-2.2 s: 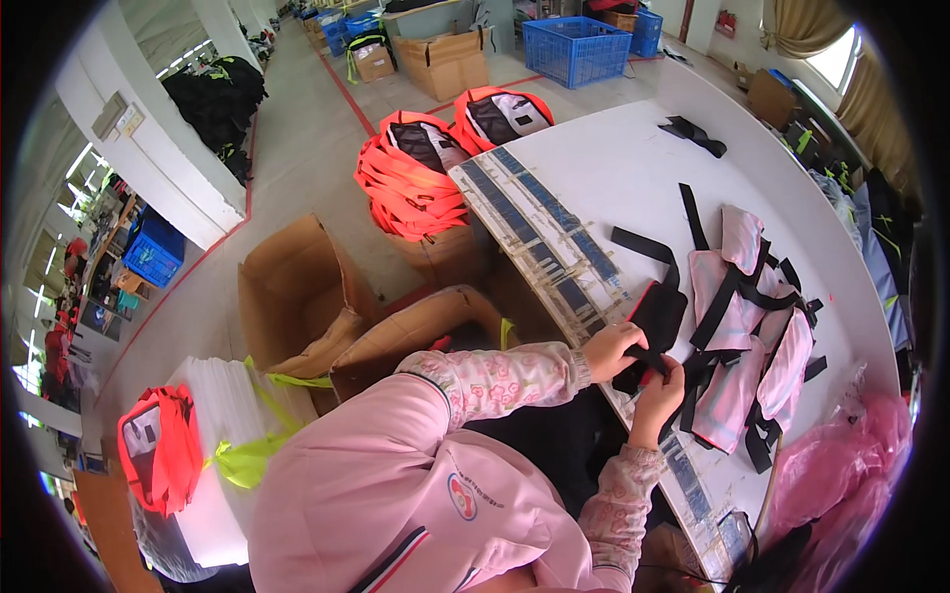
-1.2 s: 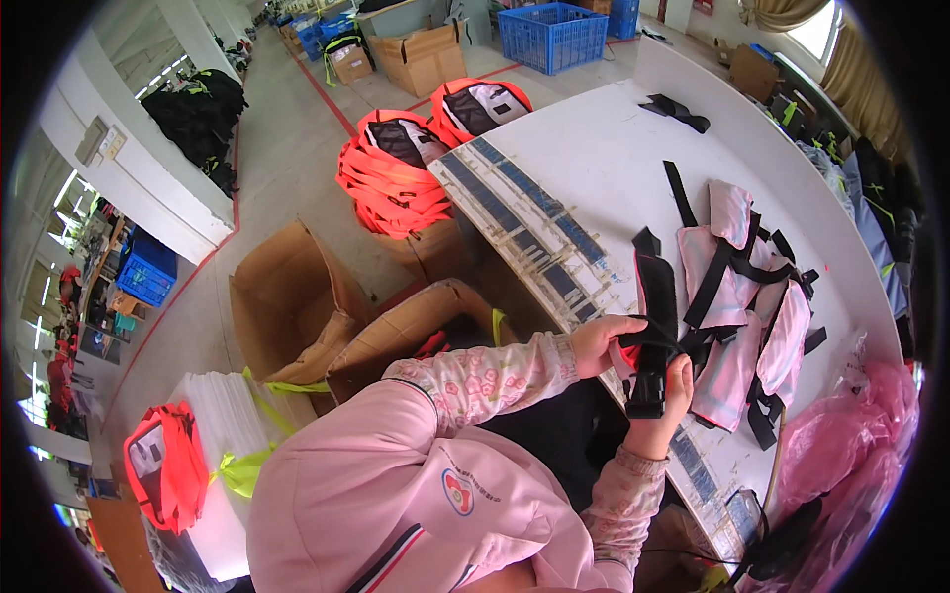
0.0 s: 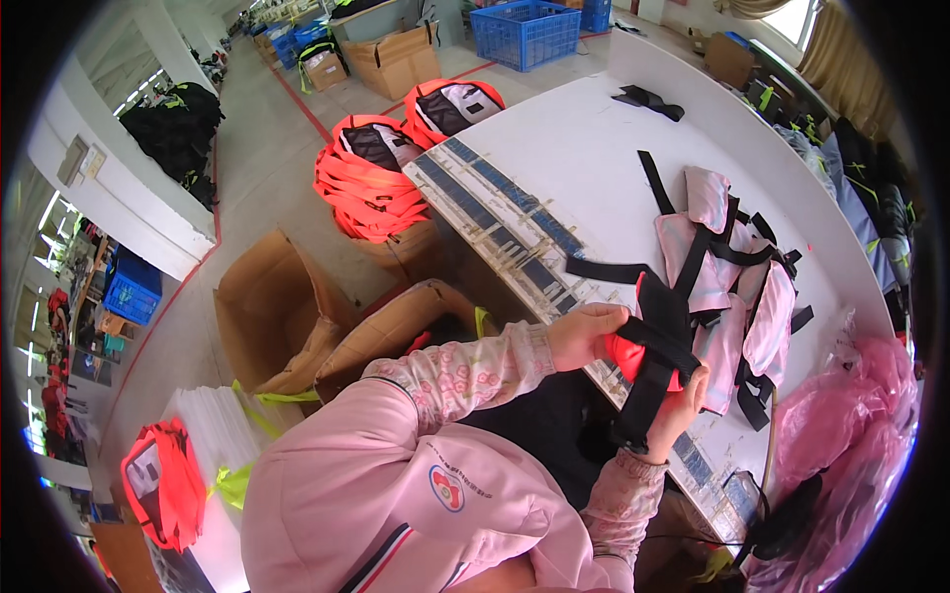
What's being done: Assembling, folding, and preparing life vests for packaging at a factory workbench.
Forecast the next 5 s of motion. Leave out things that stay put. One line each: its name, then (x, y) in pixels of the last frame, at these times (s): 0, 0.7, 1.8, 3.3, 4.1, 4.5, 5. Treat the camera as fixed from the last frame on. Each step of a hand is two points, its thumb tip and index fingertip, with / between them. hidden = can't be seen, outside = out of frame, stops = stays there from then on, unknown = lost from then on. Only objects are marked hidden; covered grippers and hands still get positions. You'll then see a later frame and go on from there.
black and orange padded strap piece with pink backing: (658, 326) (654, 312) (633, 318) (523, 224) (374, 275) hidden hidden
left hand: (620, 312)/(636, 323) (641, 296)/(656, 313) (618, 309)/(602, 321) (529, 175)/(511, 180) (355, 219)/(339, 225) (362, 314)/(353, 315) (543, 287)/(545, 285)
right hand: (706, 368)/(690, 358) (696, 360)/(683, 350) (633, 349)/(642, 348) (537, 339)/(549, 356) (465, 385)/(475, 382) (707, 312)/(718, 286) (708, 309)/(707, 311)

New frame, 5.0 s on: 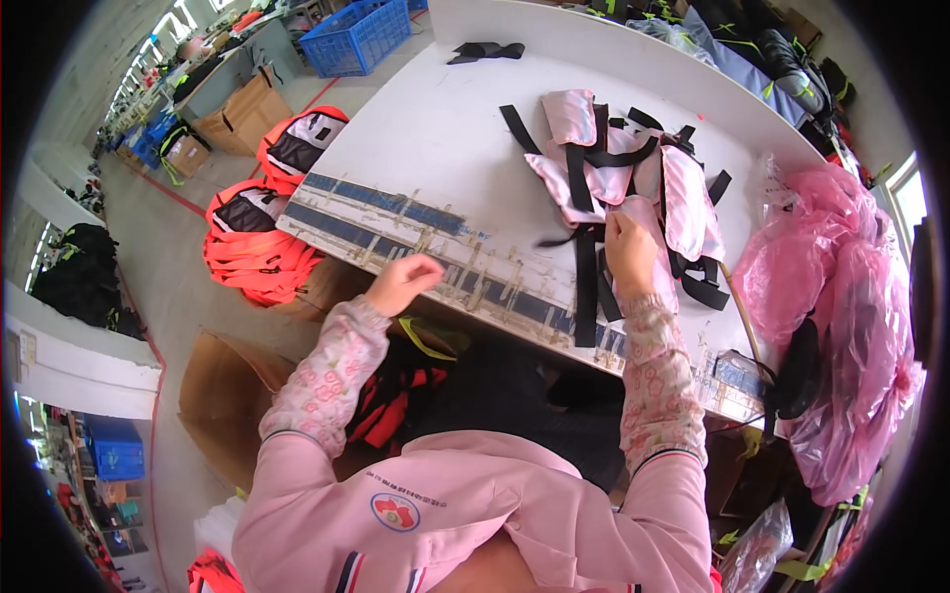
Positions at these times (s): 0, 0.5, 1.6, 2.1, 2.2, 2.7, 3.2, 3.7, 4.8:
black and orange padded strap piece with pink backing: (566, 188) (535, 230) (508, 267) (515, 272) (516, 272) (519, 263) (539, 278) (532, 264) (549, 296)
left hand: (438, 278)/(440, 275) (549, 305)/(555, 257) (489, 304)/(482, 287) (495, 323)/(494, 279) (492, 328)/(496, 280) (501, 315)/(505, 285) (499, 292)/(500, 279) (506, 285)/(534, 285) (512, 296)/(536, 299)
right hand: (610, 222)/(611, 224) (561, 278)/(572, 260) (522, 329)/(534, 296) (529, 324)/(533, 304) (527, 322)/(534, 300) (536, 309)/(543, 290) (541, 295)/(539, 292) (570, 288)/(566, 293) (601, 291)/(595, 293)

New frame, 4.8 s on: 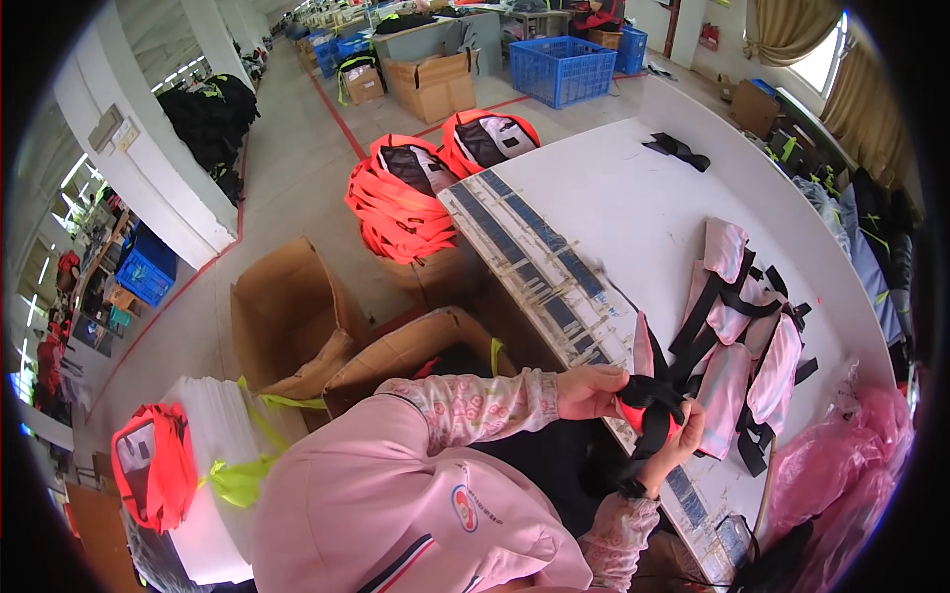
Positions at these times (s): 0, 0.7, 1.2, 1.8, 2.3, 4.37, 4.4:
black and orange padded strap piece with pink backing: (650, 388) (663, 395) (660, 388) (650, 360) (641, 365) (351, 303) (371, 319)
left hand: (624, 373)/(639, 386) (638, 354)/(642, 376) (637, 358)/(637, 378) (651, 349)/(649, 362) (647, 356)/(652, 342) (378, 253)/(371, 252) (377, 275)/(370, 272)
right hand: (685, 407)/(680, 406) (706, 421)/(691, 411) (701, 409)/(688, 404) (681, 395)/(663, 380) (655, 393)/(674, 383) (575, 373)/(591, 357) (609, 355)/(627, 341)

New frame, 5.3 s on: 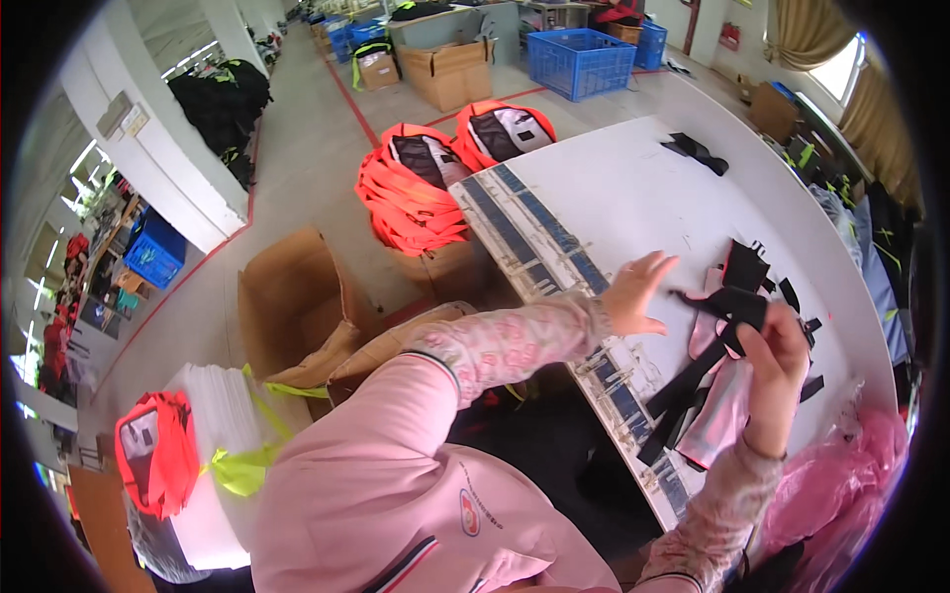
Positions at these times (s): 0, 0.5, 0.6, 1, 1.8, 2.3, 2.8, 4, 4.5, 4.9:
black and orange padded strap piece with pink backing: (738, 311) (627, 370) (626, 365) (625, 367) (643, 367) (674, 369) (647, 386) (674, 392) (667, 391) (656, 342)
left hand: (663, 328)/(675, 260) (643, 343)/(649, 305) (628, 390)/(648, 358) (623, 405)/(633, 381) (616, 388)/(634, 368) (623, 373)/(636, 369) (621, 390)/(628, 380) (633, 385)/(643, 390) (630, 367)/(653, 366) (646, 336)/(632, 348)
right hand: (746, 331)/(752, 325) (652, 389)/(678, 357) (610, 423)/(638, 391) (589, 423)/(626, 397) (643, 401)/(647, 396) (655, 403)/(657, 406) (655, 398)/(660, 375) (677, 421)/(675, 427) (700, 420)/(695, 394) (664, 392)/(633, 383)

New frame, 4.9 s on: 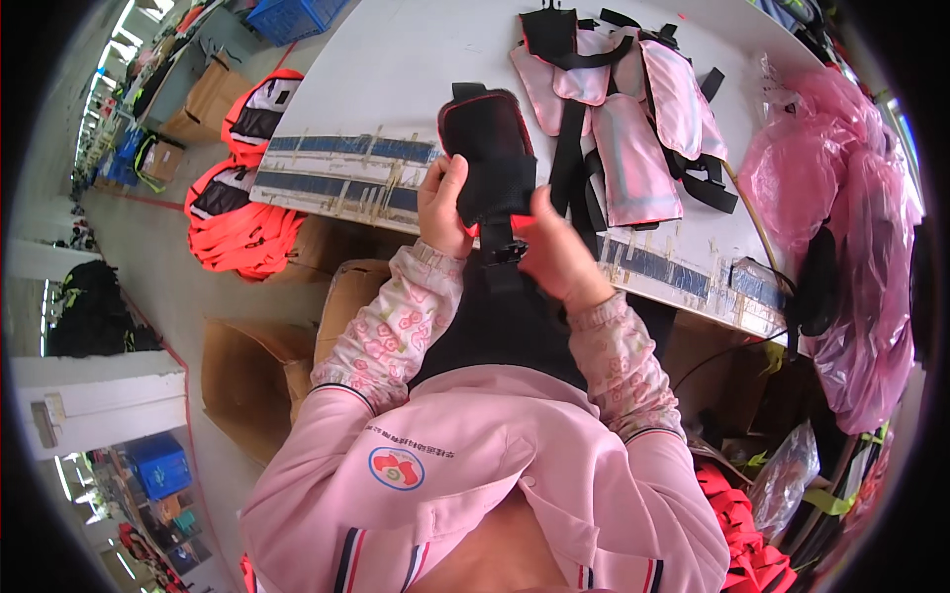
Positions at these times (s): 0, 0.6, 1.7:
black and orange padded strap piece with pink backing: (488, 156) (503, 196) (348, 340)
left hand: (462, 161)/(461, 182) (510, 200)/(496, 206) (293, 297)/(286, 299)
right hand: (534, 192)/(503, 208) (495, 243)/(512, 217) (625, 220)/(623, 175)

